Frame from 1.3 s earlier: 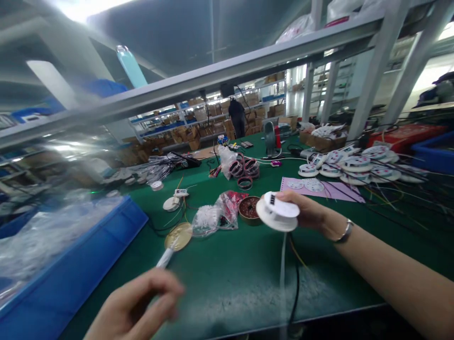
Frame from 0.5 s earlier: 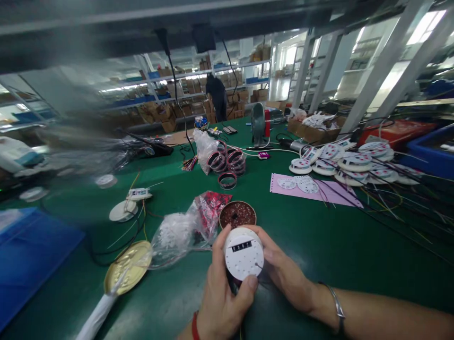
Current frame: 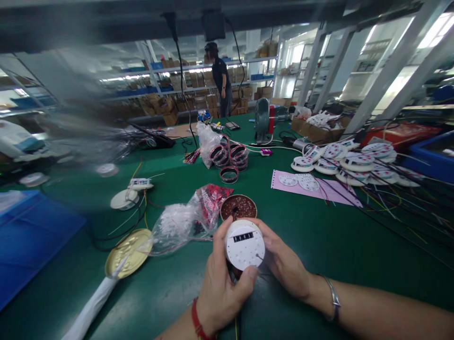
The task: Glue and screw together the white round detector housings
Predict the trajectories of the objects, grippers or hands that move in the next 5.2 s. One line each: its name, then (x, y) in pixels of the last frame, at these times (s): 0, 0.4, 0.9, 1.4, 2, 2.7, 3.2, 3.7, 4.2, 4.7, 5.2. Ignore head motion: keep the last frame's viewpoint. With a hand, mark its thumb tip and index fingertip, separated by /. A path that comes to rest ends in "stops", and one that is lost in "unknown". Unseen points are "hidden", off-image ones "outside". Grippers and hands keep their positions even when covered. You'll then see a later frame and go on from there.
white round housing with wires: (245, 246) (244, 246) (244, 246) (247, 248) (245, 243) (244, 245) (244, 240) (244, 241) (244, 241) (244, 242) (249, 235)
small white plastic gear: hidden hidden hidden hidden hidden hidden (225, 237) (215, 238) (206, 240) (197, 242) (237, 250)
left hand: (251, 265)/(230, 222) (251, 265)/(230, 222) (251, 264)/(229, 221) (243, 264)/(230, 214) (166, 243)/(167, 247) (167, 241)/(168, 242) (221, 235)/(216, 244) (192, 223)/(193, 221) (147, 300)/(161, 285) (195, 252)/(200, 250) (227, 253)/(234, 250)
right hand: (259, 235)/(241, 222) (257, 237)/(240, 223) (257, 238)/(240, 222) (269, 246)/(246, 250) (266, 237)/(242, 233) (264, 239)/(239, 230) (264, 239)/(237, 230) (265, 237)/(239, 227) (262, 236)/(239, 229) (264, 239)/(238, 227) (263, 243)/(246, 226)

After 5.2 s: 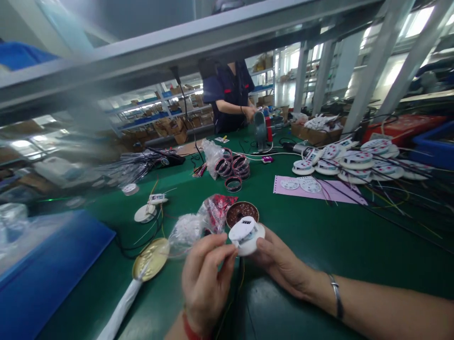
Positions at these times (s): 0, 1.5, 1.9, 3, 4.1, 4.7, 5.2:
white round housing with wires: (246, 235) (249, 238) (250, 237) (250, 240) hidden (251, 255) (248, 252)
white printed dial plate: (290, 185) (290, 185) (290, 185) (290, 185) (298, 182) (257, 186) (243, 242)
left hand: (228, 251)/(231, 247) (235, 257)/(239, 257) (237, 259)/(242, 258) (241, 258)/(249, 251) (298, 187)/(298, 180) (252, 187)/(251, 181) (234, 264)/(246, 252)
right hand: (256, 240)/(245, 228) (257, 255)/(254, 227) (257, 258)/(254, 227) (253, 259)/(246, 229) unknown

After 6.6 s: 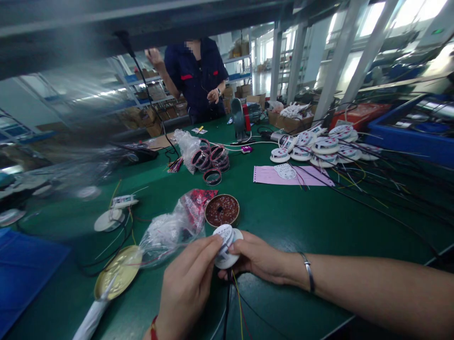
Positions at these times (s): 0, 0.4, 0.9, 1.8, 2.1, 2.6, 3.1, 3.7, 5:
white round housing with wires: (228, 246) (228, 247) (228, 246) (228, 247) (227, 248) (227, 247) (228, 247) (223, 249) (227, 259)
white printed dial plate: (223, 238) (223, 238) (224, 238) (223, 239) (223, 239) (224, 239) (224, 241) (223, 249) (228, 263)
left hand: (212, 257)/(223, 243) (211, 257)/(224, 244) (211, 258)/(226, 241) (213, 259)/(226, 242) (210, 256)/(221, 239) (212, 256)/(224, 240) (219, 261)/(228, 244) (215, 248)/(217, 250) (220, 258)/(233, 248)

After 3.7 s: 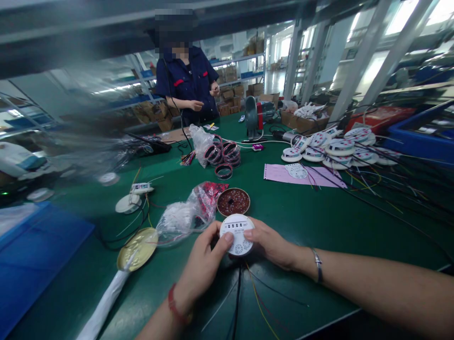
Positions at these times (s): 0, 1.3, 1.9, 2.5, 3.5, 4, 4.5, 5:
white round housing with wires: (237, 235) (241, 243) (240, 242) (235, 241) stops
white printed dial plate: (237, 235) (243, 246) (240, 244) (235, 241) stops
left hand: (230, 234)/(230, 236) (236, 241)/(245, 235) (233, 234)/(243, 237) (193, 225)/(191, 228) (210, 224)/(210, 226) (213, 223)/(214, 223) (214, 222)/(217, 219) (206, 220)/(209, 222)
right hand: (242, 234)/(227, 225) (246, 234)/(229, 232) (238, 246)/(228, 235) (236, 239)/(229, 235) (235, 238)/(228, 229) (233, 238)/(228, 230) (234, 238)/(228, 231) (234, 236)/(229, 228)

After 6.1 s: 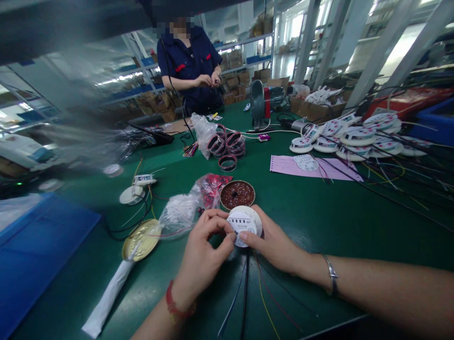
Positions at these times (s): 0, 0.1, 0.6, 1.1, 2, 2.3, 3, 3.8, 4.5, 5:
white round housing with wires: (245, 227) (245, 227) (243, 225) (246, 218) (243, 235) (243, 235) (250, 220) (251, 220) (251, 219) (247, 227)
white printed dial plate: (243, 229) (242, 229) (241, 228) (246, 219) (246, 233) (245, 233) (250, 221) (251, 222) (252, 221) (248, 226)
tiny black dial pointer: (235, 233) (235, 234) (236, 232) (240, 221) hidden hidden hidden hidden hidden hidden
left hand: (232, 233)/(233, 237) (233, 234)/(230, 238) (237, 230)/(223, 225) (207, 227)/(217, 233) (204, 209)/(206, 211) (203, 208)/(204, 211) (239, 228)/(236, 229) (242, 225)/(231, 227) (243, 225)/(231, 227) (194, 210)/(198, 209)
right hand: (239, 234)/(238, 217) (239, 235)/(239, 217) (239, 232)/(237, 215) (242, 220)/(240, 209) (236, 233)/(234, 223) (236, 234)/(233, 223) (243, 220)/(249, 214) (242, 220)/(252, 217) (243, 221)/(253, 215) (241, 223)/(240, 216)

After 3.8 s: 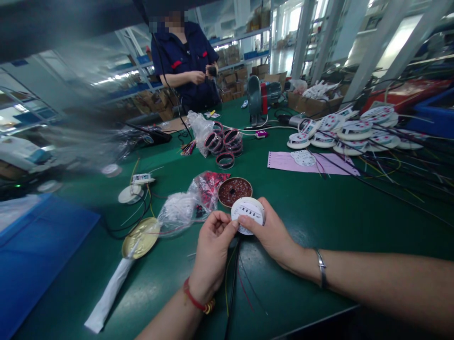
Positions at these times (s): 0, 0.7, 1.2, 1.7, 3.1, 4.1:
white round housing with wires: (248, 215) (248, 214) (244, 223) stops
left hand: (239, 220)/(228, 223) (240, 220)/(229, 223) (192, 208)/(196, 207) (194, 210)/(197, 207) (192, 211)/(195, 210) (193, 206)/(194, 210)
right hand: (239, 216)/(249, 213) (240, 216)/(250, 211) (237, 219)/(237, 212) stops

